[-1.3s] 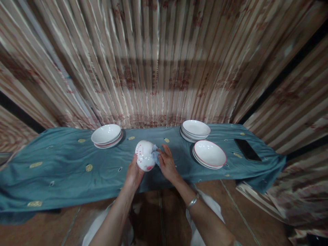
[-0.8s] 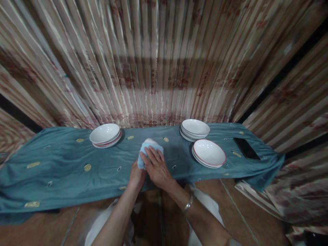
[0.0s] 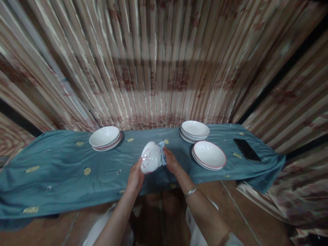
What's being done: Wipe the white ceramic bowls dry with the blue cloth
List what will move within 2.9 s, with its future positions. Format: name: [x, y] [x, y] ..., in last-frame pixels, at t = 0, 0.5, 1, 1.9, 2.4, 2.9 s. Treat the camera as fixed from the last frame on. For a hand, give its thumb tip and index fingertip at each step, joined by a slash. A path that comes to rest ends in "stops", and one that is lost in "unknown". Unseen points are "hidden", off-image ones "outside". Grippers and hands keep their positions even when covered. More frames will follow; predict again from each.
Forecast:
white ceramic bowl with red floral pattern: [152, 157] [144, 156] [145, 155] [154, 163] [160, 159] [162, 157]
light blue cloth: [162, 152] [153, 161] [146, 163] [154, 147] [171, 156] [171, 167]
left hand: [143, 156]/[148, 155] [134, 156]/[138, 150] [136, 156]/[142, 152] [151, 162]/[152, 161] [151, 157]/[156, 154] [151, 154]/[157, 148]
right hand: [162, 146]/[157, 146] [152, 162]/[157, 152] [148, 176]/[142, 163] [157, 152]/[154, 144] [170, 151]/[166, 152] [170, 151]/[165, 153]

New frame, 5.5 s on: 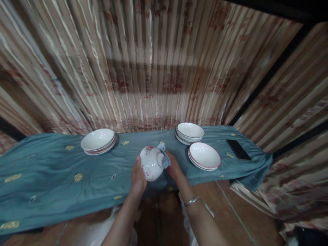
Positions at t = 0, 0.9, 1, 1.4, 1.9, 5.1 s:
white ceramic bowl with red floral pattern: [152, 163] [138, 158] [139, 159] [144, 165] [144, 163] [158, 169]
light blue cloth: [165, 156] [155, 171] [158, 164] [155, 155] [148, 163] [175, 163]
left hand: [139, 156]/[147, 155] [120, 156]/[131, 148] [121, 156]/[132, 150] [133, 157]/[142, 154] [130, 157]/[140, 154] [166, 183]/[167, 182]
right hand: [164, 152]/[161, 151] [154, 164]/[155, 169] [158, 160]/[158, 159] [155, 162]/[156, 150] [153, 172]/[151, 157] [174, 155]/[172, 158]

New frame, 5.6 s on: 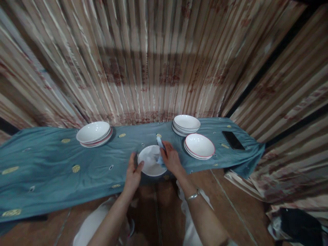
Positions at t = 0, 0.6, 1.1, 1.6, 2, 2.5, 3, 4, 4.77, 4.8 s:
white ceramic bowl with red floral pattern: [153, 161] [152, 161] [155, 160] [153, 160] [154, 161] [154, 160] [161, 151] [203, 140] [201, 143] [201, 143]
light blue cloth: [160, 150] [155, 154] [137, 160] [154, 162] [146, 153] [160, 176] [182, 176] [214, 156] [213, 160] [213, 160]
left hand: [143, 161]/[137, 152] [148, 170]/[141, 159] [148, 170]/[146, 162] [151, 173]/[143, 157] [150, 173]/[142, 158] [150, 173]/[144, 158] [156, 166]/[148, 149] [191, 142]/[192, 143] [192, 145]/[189, 142] [192, 145]/[189, 142]
right hand: [162, 149]/[161, 141] [162, 154]/[158, 154] [142, 166]/[138, 162] [160, 163]/[157, 166] [151, 157]/[148, 153] [155, 170]/[164, 175] [181, 160]/[178, 158] [213, 144]/[209, 144] [212, 148]/[210, 150] [211, 148]/[210, 150]

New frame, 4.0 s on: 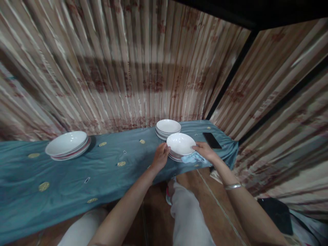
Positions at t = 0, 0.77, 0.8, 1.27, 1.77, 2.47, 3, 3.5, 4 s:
light blue cloth: [193, 158] [192, 162] [192, 162] [191, 164] [136, 157] [121, 163] [114, 164] [92, 159] [90, 159]
small white ceramic bowl: [66, 143] [66, 143] [66, 143] [66, 143] [66, 143] [66, 143] [66, 143] [64, 146] [59, 143]
left hand: [169, 147]/[172, 148] [171, 150]/[169, 146] [171, 150]/[169, 146] [164, 151]/[161, 146] unknown
right hand: [191, 147]/[188, 147] [190, 151]/[189, 153] [190, 150]/[189, 153] [187, 151]/[183, 148] [141, 150]/[141, 140] [130, 160]/[128, 159] [113, 151]/[108, 148] [85, 149]/[87, 139] [83, 150]/[81, 139]

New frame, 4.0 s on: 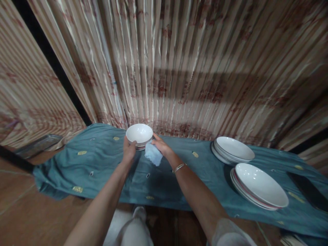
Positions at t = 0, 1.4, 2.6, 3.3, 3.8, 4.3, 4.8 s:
light blue cloth: [153, 154] [196, 173] [187, 178] [190, 165] [192, 169] [186, 168] [193, 174]
small white ceramic bowl: [139, 133] [190, 172] [193, 173] [198, 177] [198, 177] [196, 174] [197, 177]
left hand: [136, 141]/[129, 132] [183, 170]/[177, 162] [184, 171]/[179, 163] [190, 173]/[183, 164] [190, 174]/[182, 163] [185, 174]/[180, 164] [188, 173]/[182, 164]
right hand: [152, 144]/[149, 133] [197, 183]/[190, 181] [188, 184]/[182, 184] [195, 161]/[190, 157] [198, 164]/[194, 163] [187, 175]/[182, 167] [196, 179]/[191, 178]

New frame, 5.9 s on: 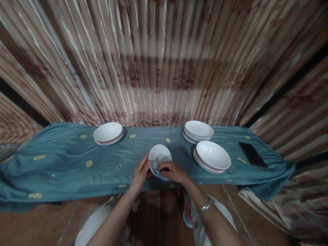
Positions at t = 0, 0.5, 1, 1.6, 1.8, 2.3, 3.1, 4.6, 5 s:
light blue cloth: [158, 169] [167, 154] [152, 149] [156, 176] [163, 178] [166, 156] [156, 168] [162, 149] [171, 164]
right hand: [161, 173]/[157, 173] [169, 157]/[165, 153] [155, 154]/[151, 150] [156, 177]/[154, 175] [164, 177]/[160, 178] [169, 157]/[164, 156] [161, 173]/[156, 172] [164, 149]/[161, 143] [173, 158]/[174, 159]

